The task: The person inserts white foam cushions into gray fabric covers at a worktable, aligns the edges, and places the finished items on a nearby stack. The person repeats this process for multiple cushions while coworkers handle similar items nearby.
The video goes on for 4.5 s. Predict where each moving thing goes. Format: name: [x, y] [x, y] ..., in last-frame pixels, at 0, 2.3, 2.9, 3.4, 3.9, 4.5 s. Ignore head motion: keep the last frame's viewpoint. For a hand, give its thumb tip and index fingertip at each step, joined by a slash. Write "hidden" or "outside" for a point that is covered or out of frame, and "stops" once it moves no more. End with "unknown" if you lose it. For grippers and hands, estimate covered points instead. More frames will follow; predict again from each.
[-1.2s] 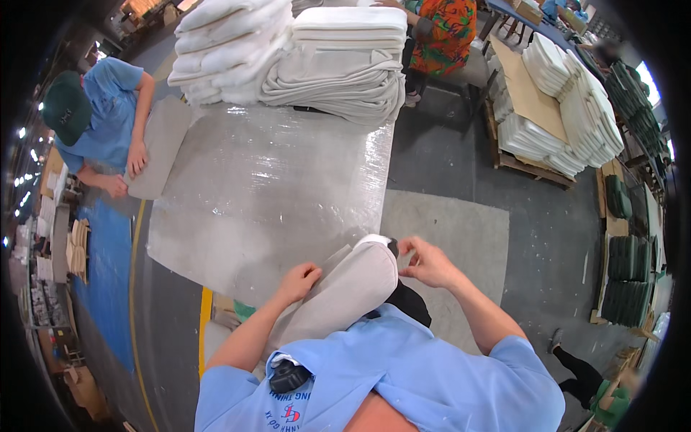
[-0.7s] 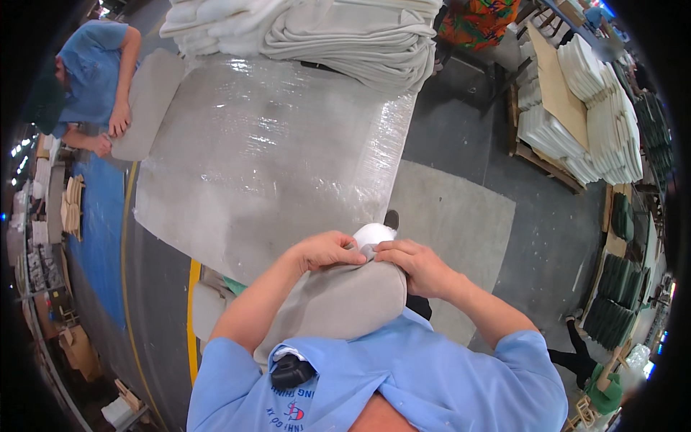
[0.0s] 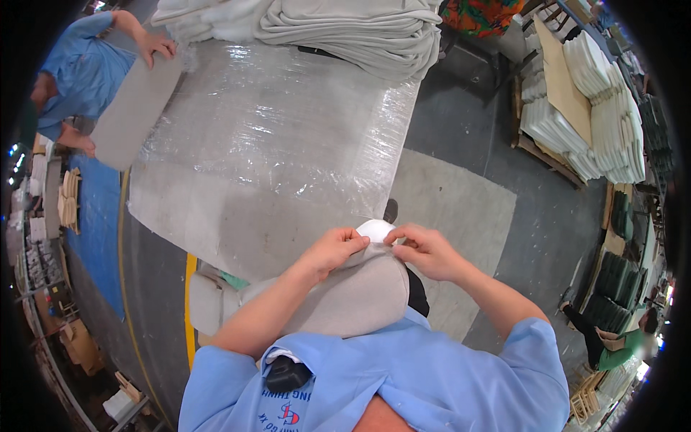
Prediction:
foam cushion in gray fabric cover: [343, 298] [333, 294] [319, 268] [333, 266] [361, 266] [380, 273]
left hand: [369, 243]/[364, 248] [362, 247]/[354, 234] [348, 219]/[350, 217] [352, 209]/[347, 214] [365, 224]/[364, 228] [373, 221]/[363, 230]
right hand: [398, 250]/[387, 243] [373, 234]/[369, 228] [385, 235]/[383, 222] [386, 238]/[379, 245] [426, 218]/[397, 214] [420, 222]/[385, 225]

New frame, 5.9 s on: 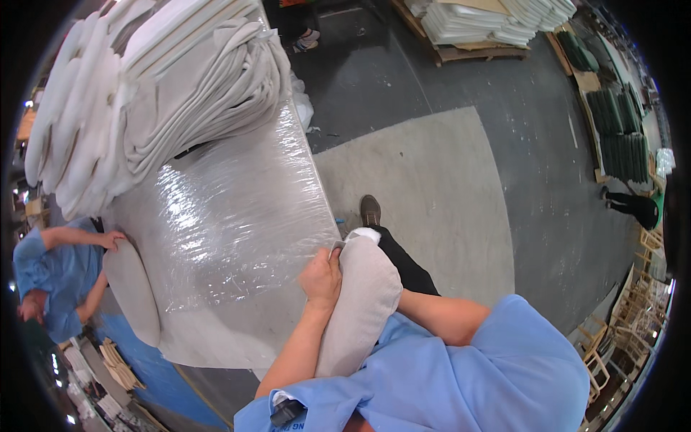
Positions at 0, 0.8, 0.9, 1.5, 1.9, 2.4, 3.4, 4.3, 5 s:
foam cushion in gray fabric cover: [360, 302] [371, 310] [371, 309] [376, 308] [367, 310] [357, 311] [347, 305] [360, 298] [358, 307]
left hand: [337, 249]/[331, 260] [360, 245]/[351, 255] [360, 245]/[352, 255] [358, 240]/[350, 244] [352, 240]/[343, 247] [348, 236]/[345, 238] [343, 220]/[366, 236] [323, 230]/[325, 214] [308, 234]/[318, 223]
right hand: [362, 256]/[359, 266] [371, 237]/[376, 238] [371, 237]/[377, 237] [359, 239]/[363, 244] [357, 235]/[353, 246] [349, 245]/[347, 254] [350, 253]/[345, 252] [371, 230]/[358, 254] [359, 220]/[362, 239]

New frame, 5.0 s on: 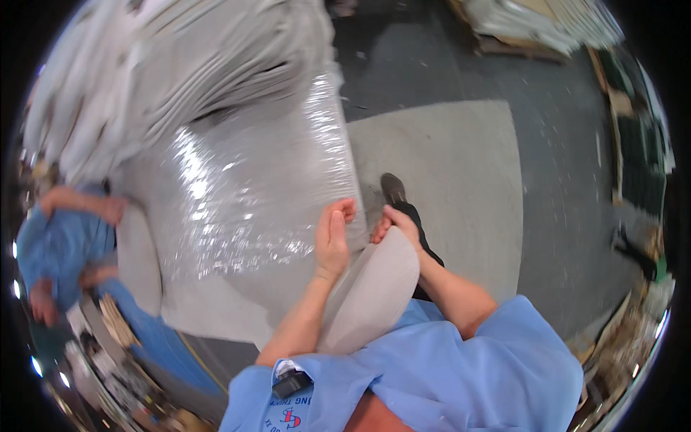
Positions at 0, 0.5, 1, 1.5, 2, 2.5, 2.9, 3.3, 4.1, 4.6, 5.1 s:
foam cushion in gray fabric cover: [373, 294] [352, 311] [244, 296] [307, 318] [345, 299] [344, 306] [346, 309] [347, 307] [370, 303] [386, 303] [378, 301]
left hand: [334, 215]/[345, 203] [294, 367]/[303, 351] [256, 349]/[245, 321] [288, 368]/[275, 346] [327, 353]/[310, 321] [410, 253]/[403, 253] [404, 263]/[399, 260] [405, 263]/[399, 260] [398, 242]/[394, 246] [401, 243]/[397, 248] [390, 238]/[388, 239]
right hand: [386, 204]/[386, 224] [401, 227]/[396, 209] [370, 317]/[354, 275] [367, 278]/[368, 266] [382, 271]/[381, 266] [386, 271]/[382, 270] [396, 265]/[388, 272] [401, 260]/[394, 267] [396, 235]/[382, 244] [400, 234]/[400, 248] [379, 238]/[388, 247]

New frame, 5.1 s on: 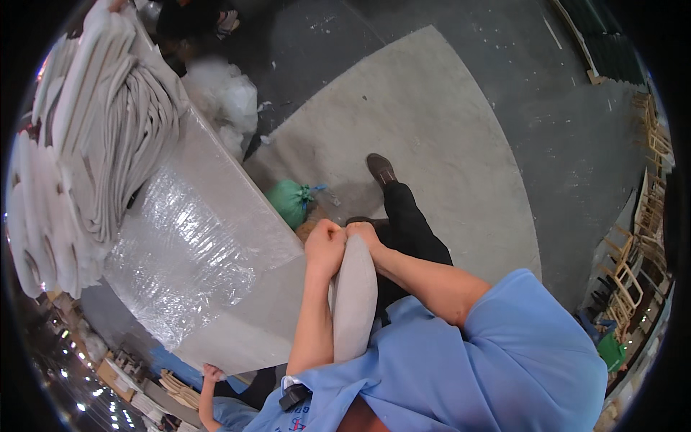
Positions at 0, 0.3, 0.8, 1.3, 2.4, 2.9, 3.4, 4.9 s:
foam cushion in gray fabric cover: [354, 297] [345, 302] [353, 300] [362, 307] [345, 315] [318, 311] [336, 300] [284, 352]
left hand: [336, 230]/[335, 231] [331, 283]/[344, 257] [334, 270]/[341, 252] [335, 270]/[319, 246] [301, 291]/[287, 278] [286, 327]/[284, 326] [311, 327]/[313, 324] [303, 365]/[292, 357]
right hand: [334, 231]/[345, 236] [329, 229]/[337, 230] [344, 224]/[346, 225] [374, 226]/[349, 245] [317, 213]/[321, 238] [258, 263]/[264, 250] [288, 265]/[294, 238] [286, 350]/[253, 347]

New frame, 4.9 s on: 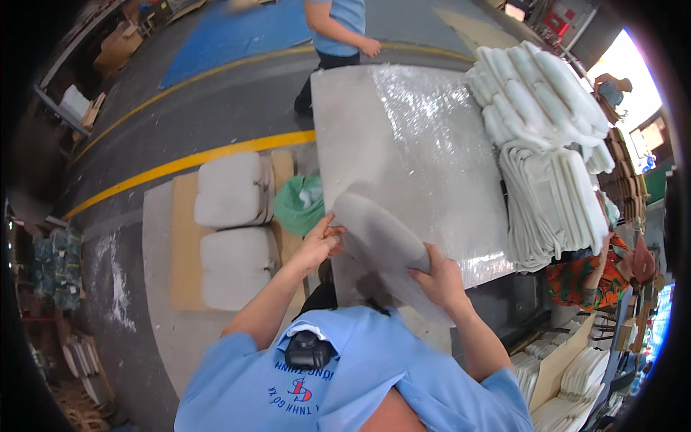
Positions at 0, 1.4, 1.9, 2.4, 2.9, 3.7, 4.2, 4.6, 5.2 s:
foam cushion in gray fabric cover: [382, 246] [403, 286] [399, 301] [398, 306] [400, 307] [388, 300] [388, 302] [386, 299] [389, 312]
left hand: [339, 238]/[334, 220] [407, 273]/[398, 266] [424, 273]/[408, 269] [424, 272]/[412, 270] [435, 273]/[428, 270] [380, 274]/[366, 269] [382, 259]/[377, 253] [322, 291]/[307, 283] [326, 289]/[311, 291]
right hand: [414, 274]/[423, 246] [421, 302]/[414, 299] [427, 299]/[415, 288] [423, 293]/[408, 284] [424, 295]/[408, 287] [431, 295]/[411, 287] [448, 295]/[426, 290] [474, 292]/[462, 304] [447, 294]/[452, 312]

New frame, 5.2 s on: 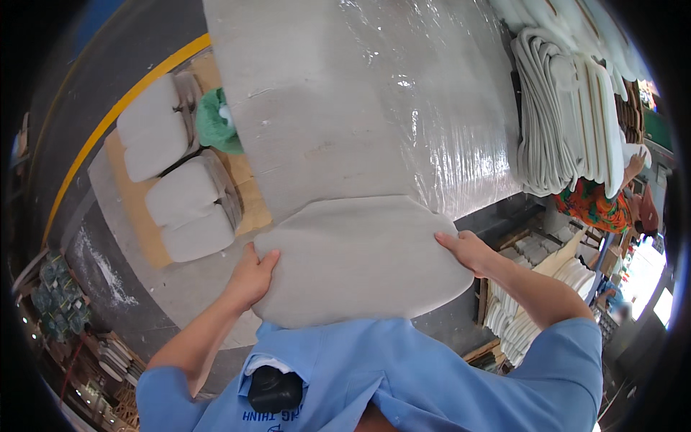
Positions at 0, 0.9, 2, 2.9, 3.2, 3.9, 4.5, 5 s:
foam cushion in gray fabric cover: [362, 261] [360, 248] [403, 205] [416, 195] [416, 194] [409, 196] [380, 137] [379, 176]
left hand: [275, 248]/[261, 244] [241, 204]/[248, 191] [499, 142]/[513, 130] [507, 122]/[505, 121] [502, 110]/[498, 120] [496, 109]/[491, 123] [284, 266]/[288, 232] [230, 143]/[262, 125]
right hand: [437, 231]/[443, 247] [467, 181]/[454, 188] [495, 151]/[478, 156] [501, 140]/[479, 148] [484, 144]/[471, 157] [526, 121]/[502, 116] [490, 60]/[472, 64] [503, 197]/[482, 198]

